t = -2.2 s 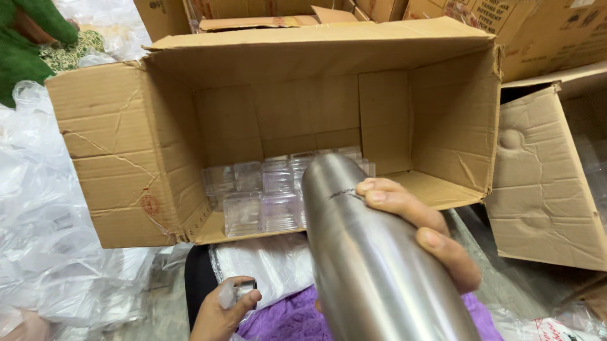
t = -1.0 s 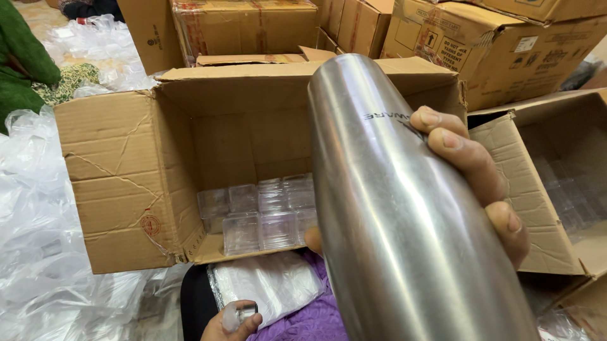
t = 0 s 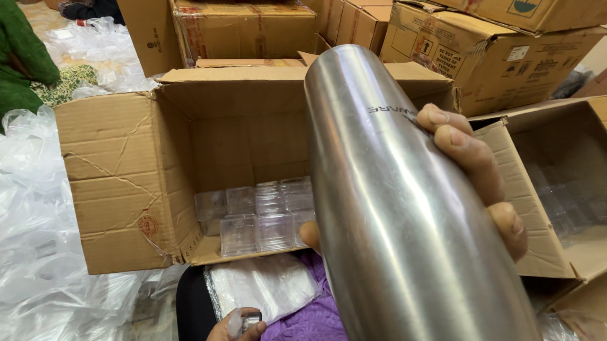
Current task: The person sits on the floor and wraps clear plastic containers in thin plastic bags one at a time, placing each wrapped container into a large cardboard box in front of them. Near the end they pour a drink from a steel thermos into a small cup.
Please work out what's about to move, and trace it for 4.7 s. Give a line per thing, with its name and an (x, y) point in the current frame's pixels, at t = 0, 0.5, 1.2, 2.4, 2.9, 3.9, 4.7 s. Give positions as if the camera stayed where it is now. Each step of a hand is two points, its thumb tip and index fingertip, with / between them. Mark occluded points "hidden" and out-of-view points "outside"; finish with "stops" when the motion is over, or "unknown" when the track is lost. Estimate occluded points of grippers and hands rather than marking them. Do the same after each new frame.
steel thermos bottle: (403, 208) (407, 208) (404, 208) (336, 281) (323, 292) (312, 315) (309, 301)
steel thermos cap: (250, 321) (252, 322) (254, 325) (232, 263) (336, 234) (324, 266) (312, 258)
thin clear plastic bag: (234, 324) (236, 325) (238, 326) (181, 292) (297, 284) (270, 295) (278, 316)
left hand: (264, 323)/(258, 316) (265, 324)/(258, 316) (267, 324)/(261, 317) (227, 292)/(221, 251) (337, 278)/(319, 231) (315, 322)/(330, 271) (318, 300)/(290, 258)
right hand: (484, 248)/(496, 215) (490, 262)/(506, 229) (509, 204)/(435, 167) (310, 308)/(339, 233) (307, 330)/(316, 261) outside/(301, 280) (296, 338)/(306, 271)

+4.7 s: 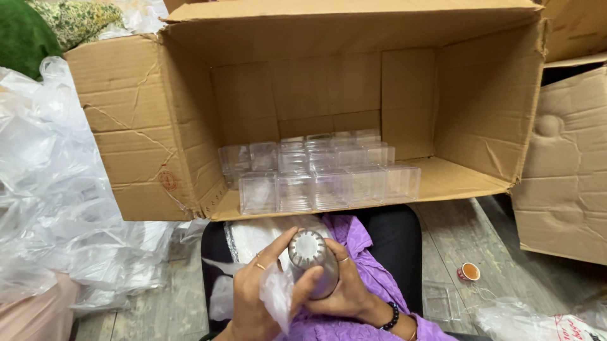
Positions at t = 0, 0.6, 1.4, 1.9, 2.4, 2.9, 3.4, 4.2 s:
steel thermos bottle: (318, 272) (317, 254) (325, 261) outside outside outside stops
steel thermos cap: (306, 248) (306, 230) (327, 235) outside outside outside stops
thin clear plastic bag: (275, 294) (302, 278) (256, 257) (264, 244) (271, 234) (277, 226) (264, 243) (279, 240)
left hand: (320, 280)/(293, 233) (331, 263)/(293, 222) (297, 275)/(304, 218) (248, 214)/(247, 217) (270, 223)/(270, 220) (305, 236)/(302, 234) (287, 248)/(285, 249) (299, 248)/(296, 249)
right hand: (302, 306)/(317, 241) (300, 294)/(315, 239) (314, 296)/(338, 235) (567, 327)/outside outside outside (446, 270)/(474, 274) (452, 264)/(469, 263)

